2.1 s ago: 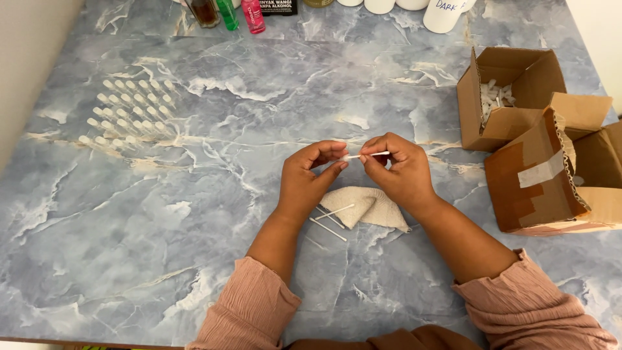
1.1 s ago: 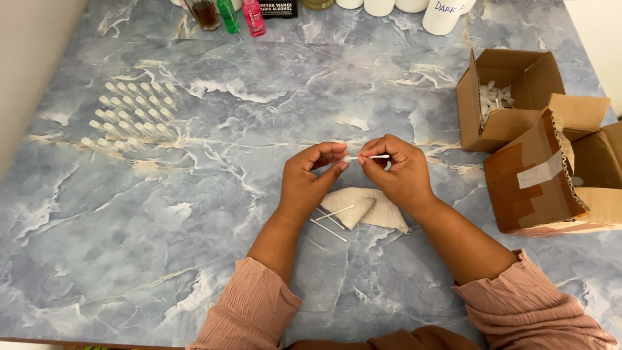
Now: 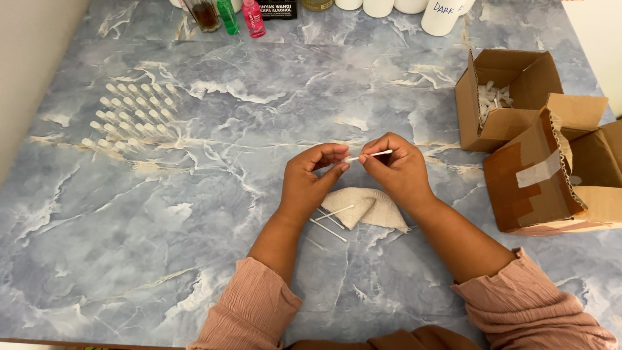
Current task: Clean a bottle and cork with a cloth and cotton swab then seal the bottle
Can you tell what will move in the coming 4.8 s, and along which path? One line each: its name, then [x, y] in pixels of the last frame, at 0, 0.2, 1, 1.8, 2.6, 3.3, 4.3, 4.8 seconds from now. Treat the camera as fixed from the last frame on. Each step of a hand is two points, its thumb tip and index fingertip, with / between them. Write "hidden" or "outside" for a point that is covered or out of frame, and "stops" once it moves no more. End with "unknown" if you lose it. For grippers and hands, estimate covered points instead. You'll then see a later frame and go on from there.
white cotton swab: [370, 155] [371, 154] [370, 153] [376, 155] [334, 216] stops
small translucent plastic cork: [347, 159] [346, 159] [347, 158] [347, 158] [332, 149] [345, 155] [351, 139] [344, 146]
left hand: [350, 166]/[347, 149] [351, 165]/[347, 149] [351, 164]/[347, 149] [350, 164]/[346, 147] [338, 155]/[332, 141] [350, 159]/[344, 147] [346, 164]/[345, 132] [346, 165]/[346, 140]
right hand: [361, 157]/[366, 154] [362, 155]/[368, 154] [362, 155]/[368, 152] [364, 160]/[373, 155] [348, 173]/[349, 165] [353, 159]/[352, 150] [352, 142]/[356, 132] [350, 153]/[348, 148]

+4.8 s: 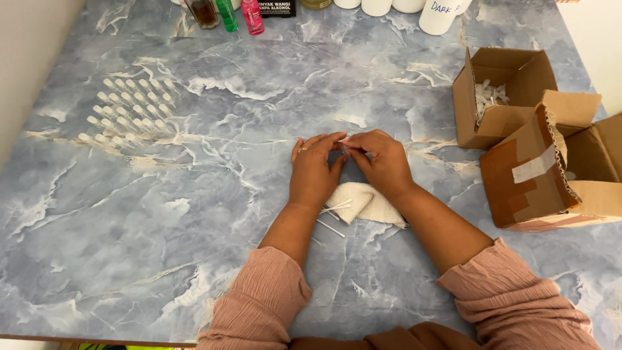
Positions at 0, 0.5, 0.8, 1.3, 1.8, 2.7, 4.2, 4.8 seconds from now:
small translucent plastic cork: [343, 141] [342, 142] [341, 142] [339, 143] [338, 144] [342, 141] hidden [327, 135]
cream cloth: [364, 202] [364, 202] [364, 202] [364, 204] [365, 206] [358, 165] [356, 162] [356, 181]
left hand: [344, 160]/[345, 136] [346, 159]/[347, 141] [345, 160]/[347, 139] [349, 159]/[348, 142] [347, 158]/[346, 141] [352, 158]/[351, 136] [343, 146]/[343, 134] [334, 144]/[327, 125]
right hand: [349, 148]/[347, 143] [350, 148]/[345, 149] [347, 155]/[341, 149] [365, 198]/[365, 187] [373, 202]/[373, 197] [360, 146]/[354, 143] [355, 154]/[354, 137] [347, 168]/[346, 159]

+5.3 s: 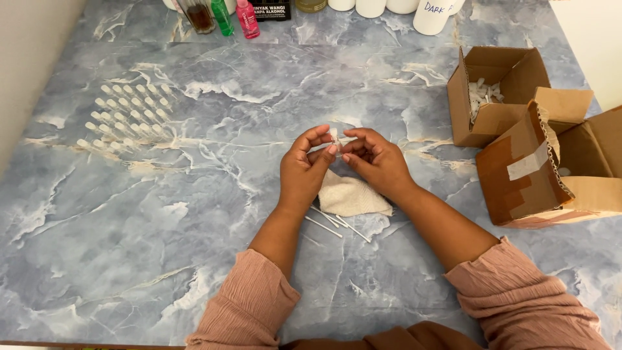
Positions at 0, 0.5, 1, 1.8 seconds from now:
small translucent plastic cork: [333, 133] [341, 139] [336, 140] [190, 129]
small clear glass bottle: [336, 146] [340, 151] [332, 149] [193, 142]
left hand: [332, 147]/[324, 127] [338, 151]/[330, 131] [331, 149]/[329, 134] [185, 148]/[178, 135]
right hand: [342, 157]/[344, 132] [338, 160]/[339, 145] [332, 152]/[335, 141] [200, 144]/[199, 131]

